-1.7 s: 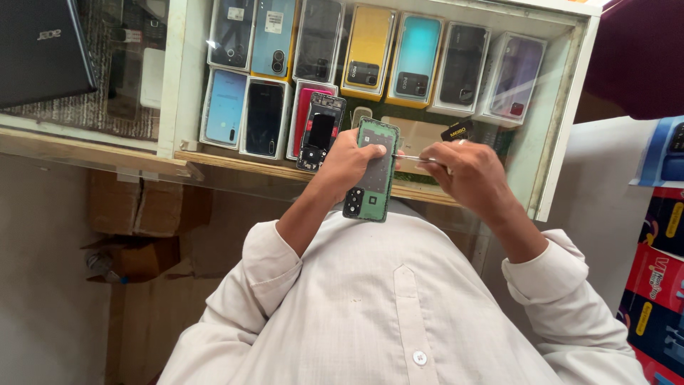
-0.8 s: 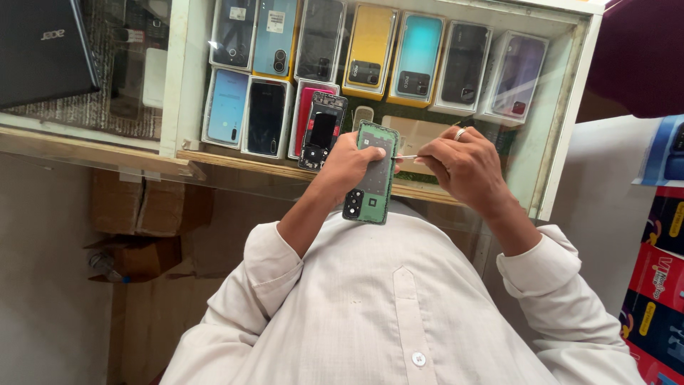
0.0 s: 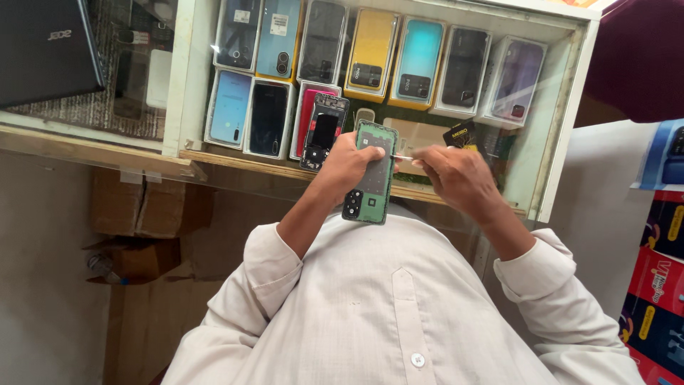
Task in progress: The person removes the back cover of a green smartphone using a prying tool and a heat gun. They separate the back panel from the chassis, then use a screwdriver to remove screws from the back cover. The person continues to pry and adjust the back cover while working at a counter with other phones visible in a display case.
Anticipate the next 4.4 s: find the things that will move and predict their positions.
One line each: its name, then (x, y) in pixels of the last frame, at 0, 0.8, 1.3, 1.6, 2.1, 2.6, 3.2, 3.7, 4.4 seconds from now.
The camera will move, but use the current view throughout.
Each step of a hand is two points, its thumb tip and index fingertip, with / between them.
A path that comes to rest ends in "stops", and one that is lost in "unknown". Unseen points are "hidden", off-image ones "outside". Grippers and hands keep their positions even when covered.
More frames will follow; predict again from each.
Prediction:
thin metal prying tool: (411, 159) (411, 158) (411, 153) (419, 157) (420, 153) (422, 151) (438, 129) (412, 168) (405, 160)
left hand: (380, 151)/(389, 144) (382, 152)/(391, 148) (386, 154)/(391, 142) (392, 153)/(394, 144) (403, 152)/(393, 148) (401, 148)/(394, 142) (391, 146)/(400, 135) (378, 144)/(393, 139) (382, 143)/(386, 148)
right hand: (415, 165)/(418, 155) (415, 166)/(420, 158) (419, 159)/(421, 150) (419, 163)/(425, 153) (421, 154)/(424, 149) (421, 152)/(428, 150) (441, 139)/(437, 128) (411, 173)/(407, 158) (409, 169)/(397, 149)

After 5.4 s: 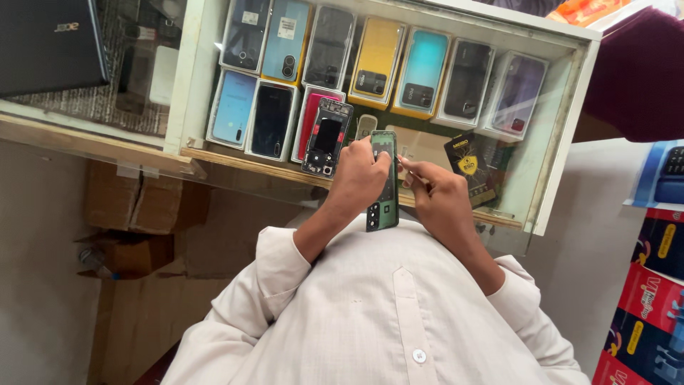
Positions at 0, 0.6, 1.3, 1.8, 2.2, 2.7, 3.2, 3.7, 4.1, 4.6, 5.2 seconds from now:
green phone back cover: (385, 184) (384, 182) (382, 182) (400, 159) (399, 153) (394, 153) (391, 148) (396, 147) (406, 148) (419, 157) (396, 142)
thin metal prying tool: (408, 171) (418, 163) (438, 157) (419, 161) (419, 161) (413, 157) (406, 154) (410, 156) (423, 160) (436, 163) (413, 151)
left hand: (385, 151)/(390, 156) (389, 154)/(398, 154) (385, 153)/(392, 141) (401, 160)/(394, 138) (400, 159)/(392, 137) (396, 153)/(387, 132) (394, 150)/(386, 135) (397, 151)/(389, 135) (408, 155)/(398, 139) (423, 164)/(409, 146) (398, 149)/(400, 132)
right hand: (407, 176)/(401, 158) (418, 167)/(422, 162) (424, 163)/(424, 152) (407, 159)/(407, 165) (402, 154)/(403, 163) (394, 149)/(398, 160) (390, 149)/(399, 162) (391, 148)/(402, 161) (408, 158)/(409, 163) (418, 165)/(432, 168) (399, 149)/(404, 151)

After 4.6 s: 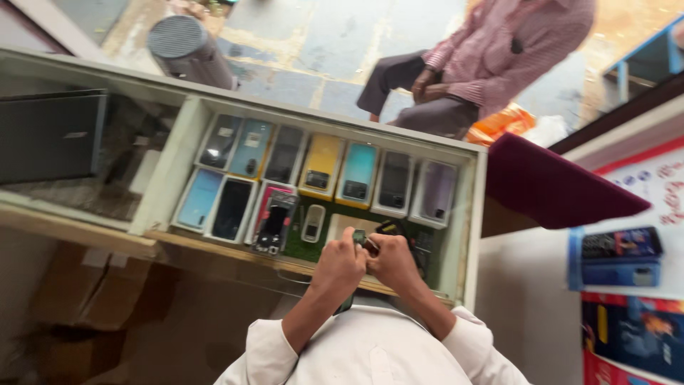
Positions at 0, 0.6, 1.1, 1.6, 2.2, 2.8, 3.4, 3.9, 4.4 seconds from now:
green phone back cover: (359, 240) (335, 225) (331, 221) (340, 217) (322, 229) (318, 233) (322, 239) stops
thin metal prying tool: (371, 244) (352, 234) (353, 232) (357, 233) (382, 223) (350, 224) (353, 224) (351, 224) (349, 233)
left hand: (361, 245)/(351, 230) (336, 231)/(339, 218) (331, 223)/(338, 210) (341, 218)/(350, 209) (334, 216)/(337, 202) (335, 220)/(341, 216) (337, 229)/(349, 223) (342, 228)/(348, 224) (344, 237)/(345, 231)
right hand: (355, 245)/(368, 249) (340, 232)/(345, 234) (337, 225)/(338, 230) (348, 228)/(354, 224) (380, 229)/(383, 217) (360, 230)/(356, 220) (360, 229)/(359, 222) (361, 233)/(356, 223) (363, 246)/(354, 231)

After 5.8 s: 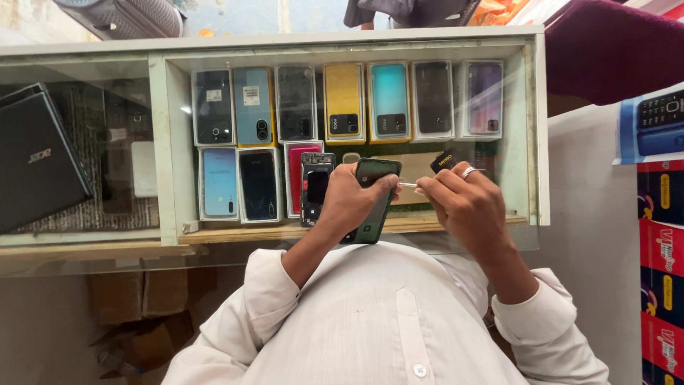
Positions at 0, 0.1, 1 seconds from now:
left hand: (396, 178)/(397, 182) (392, 173)/(396, 181) (379, 172)/(390, 176)

